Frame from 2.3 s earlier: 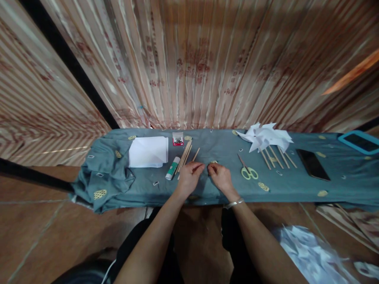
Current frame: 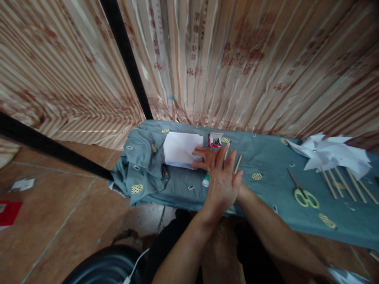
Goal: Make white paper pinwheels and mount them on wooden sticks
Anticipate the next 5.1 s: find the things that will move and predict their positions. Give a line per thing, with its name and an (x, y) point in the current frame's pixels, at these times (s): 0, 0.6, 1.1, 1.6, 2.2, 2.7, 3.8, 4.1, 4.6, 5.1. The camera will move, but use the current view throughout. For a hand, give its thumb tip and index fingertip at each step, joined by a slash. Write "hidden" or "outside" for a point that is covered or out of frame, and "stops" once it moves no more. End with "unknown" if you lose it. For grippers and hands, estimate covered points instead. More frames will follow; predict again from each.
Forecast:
square white paper sheet: (182, 148) (183, 148) (222, 130) (272, 165) (276, 187) (269, 184) (270, 183) (268, 182) (270, 183) (270, 185)
left hand: (239, 171)/(236, 150) (241, 171)/(238, 151) (238, 169)/(237, 151) (251, 181)/(250, 156) (261, 198)/(262, 196) (254, 190)/(254, 175) (264, 200)/(269, 189) (267, 208)/(268, 191) (265, 213)/(265, 194) (243, 217)/(249, 198)
right hand: (197, 162)/(191, 159) (201, 163)/(193, 162) (237, 142)/(230, 149) (301, 187)/(292, 182) (298, 204)/(287, 197) (284, 187)/(280, 178) (281, 184)/(281, 176) (280, 184)/(280, 175) (281, 193)/(291, 180) (312, 203)/(317, 187)

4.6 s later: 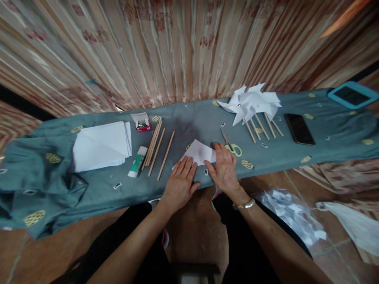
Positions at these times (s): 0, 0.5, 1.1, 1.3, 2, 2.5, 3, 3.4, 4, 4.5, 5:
square white paper sheet: (198, 154) (198, 155) (200, 156) (224, 136) (203, 166) (194, 166) (196, 167) (199, 168) (194, 165) (192, 161) (190, 159)
left hand: (198, 183)/(196, 165) (179, 195)/(179, 176) (184, 185)/(182, 165) (187, 181)/(182, 159) (185, 175)/(193, 174) (182, 178)/(187, 175) (182, 175)/(181, 160) (189, 179)/(198, 167) (182, 174)/(190, 173) (181, 170)/(184, 169) (178, 164)/(174, 150)
right hand: (207, 159)/(215, 144) (233, 158)/(235, 143) (216, 157)/(218, 144) (235, 148)/(240, 136) (195, 193)/(193, 172) (211, 179)/(204, 176) (210, 170)/(212, 158) (210, 170)/(206, 166) (214, 172)/(206, 172) (207, 163)/(204, 166) (204, 157)/(202, 150)

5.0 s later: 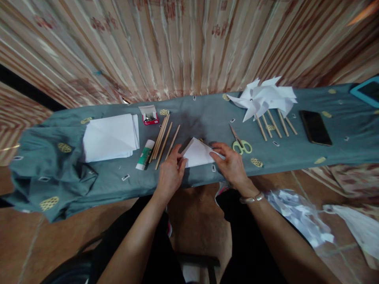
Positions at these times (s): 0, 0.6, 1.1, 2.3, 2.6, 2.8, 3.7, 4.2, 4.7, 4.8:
square white paper sheet: (197, 155) (198, 151) (198, 150) (198, 151) (199, 153) (199, 154) (197, 152) (199, 156) (206, 139) (192, 143)
left hand: (185, 159)/(182, 144) (200, 170)/(202, 156) (202, 171)/(201, 157) (200, 176)/(199, 160) (187, 183)/(187, 165) (182, 188)/(181, 169) (178, 188)/(179, 173) (184, 182)/(182, 168) (198, 171)/(182, 151) (206, 166)/(188, 147)
right hand: (212, 153)/(210, 146) (210, 148)/(210, 141) (210, 148)/(209, 141) (208, 157)/(213, 142) (226, 157)/(231, 142) (230, 157)/(234, 142) (222, 157)/(218, 148) (216, 158)/(215, 154) (220, 156)/(218, 153) (210, 161)/(205, 158)

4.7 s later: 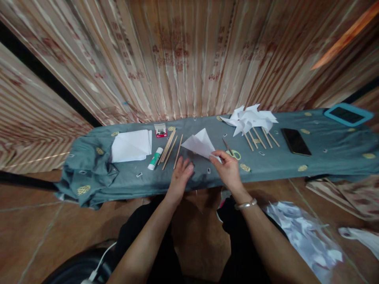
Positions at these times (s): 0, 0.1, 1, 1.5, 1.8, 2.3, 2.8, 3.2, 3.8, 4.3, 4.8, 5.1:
square white paper sheet: (201, 144) (191, 147) (189, 142) (181, 135) (179, 131) (165, 128) (175, 129) (176, 131) (179, 132) stops
scissors with light green handles: (230, 151) (230, 151) (230, 151) (226, 151) (218, 159) (203, 161) (199, 166) stops
left hand: (194, 165)/(184, 154) (199, 160)/(189, 150) (188, 149)/(183, 145) (185, 146)/(183, 144) (182, 145)/(180, 145) (174, 140)/(172, 139) (179, 143)/(177, 142) (181, 143)/(179, 142) (183, 145)/(181, 145) stops
right hand: (211, 156)/(210, 155) (203, 159)/(200, 157) (232, 156)/(235, 152) (228, 156)/(228, 152) (218, 162)/(219, 159) (204, 162)/(201, 162) (196, 172)/(194, 166) stops

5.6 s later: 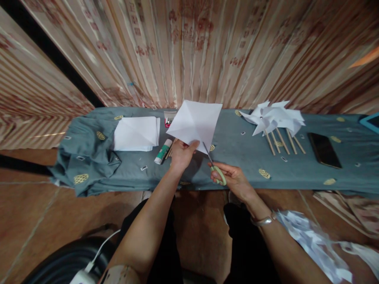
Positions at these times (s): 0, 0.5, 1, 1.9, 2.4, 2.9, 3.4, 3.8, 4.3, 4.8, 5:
square white paper sheet: (196, 125) (200, 129) (200, 127) (203, 128) (204, 128) (207, 131) (207, 132) stops
left hand: (199, 141)/(195, 142) (203, 145)/(199, 147) (203, 145)/(199, 148) (205, 146)/(202, 147) (206, 147)/(202, 148) (207, 149)/(204, 151) (207, 150)/(204, 152) stops
right hand: (211, 174)/(208, 165) (212, 173)/(208, 164) (211, 172)/(207, 164) (211, 171)/(207, 166) (211, 171)/(208, 167) (211, 170)/(210, 169) stops

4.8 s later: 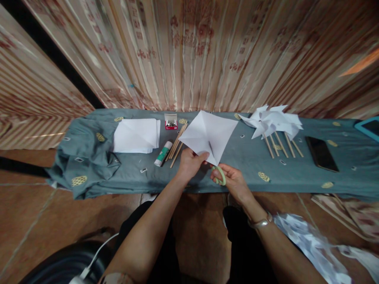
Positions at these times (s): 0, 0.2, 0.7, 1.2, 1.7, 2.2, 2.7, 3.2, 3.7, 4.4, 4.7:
square white paper sheet: (208, 136) (209, 136) (205, 134) (199, 133) (221, 161) (221, 148) (191, 126) (198, 132) stops
scissors with light green handles: (216, 166) (216, 166) (214, 170) (246, 159) (246, 157) (244, 158) (220, 172) (215, 175) stops
left hand: (209, 154)/(206, 156) (209, 154)/(207, 156) (206, 150)/(203, 151) (196, 150)/(196, 150) (199, 159)/(205, 156) (214, 153)/(209, 147) (195, 142)/(189, 136) (200, 147)/(195, 140) (201, 148)/(195, 142) stops
right hand: (211, 173)/(213, 175) (211, 172)/(212, 174) (212, 175)/(207, 175) (242, 161)/(236, 160) (234, 160)/(235, 154) (235, 151)/(241, 154) (215, 174)/(209, 171) (209, 179)/(204, 177) stops

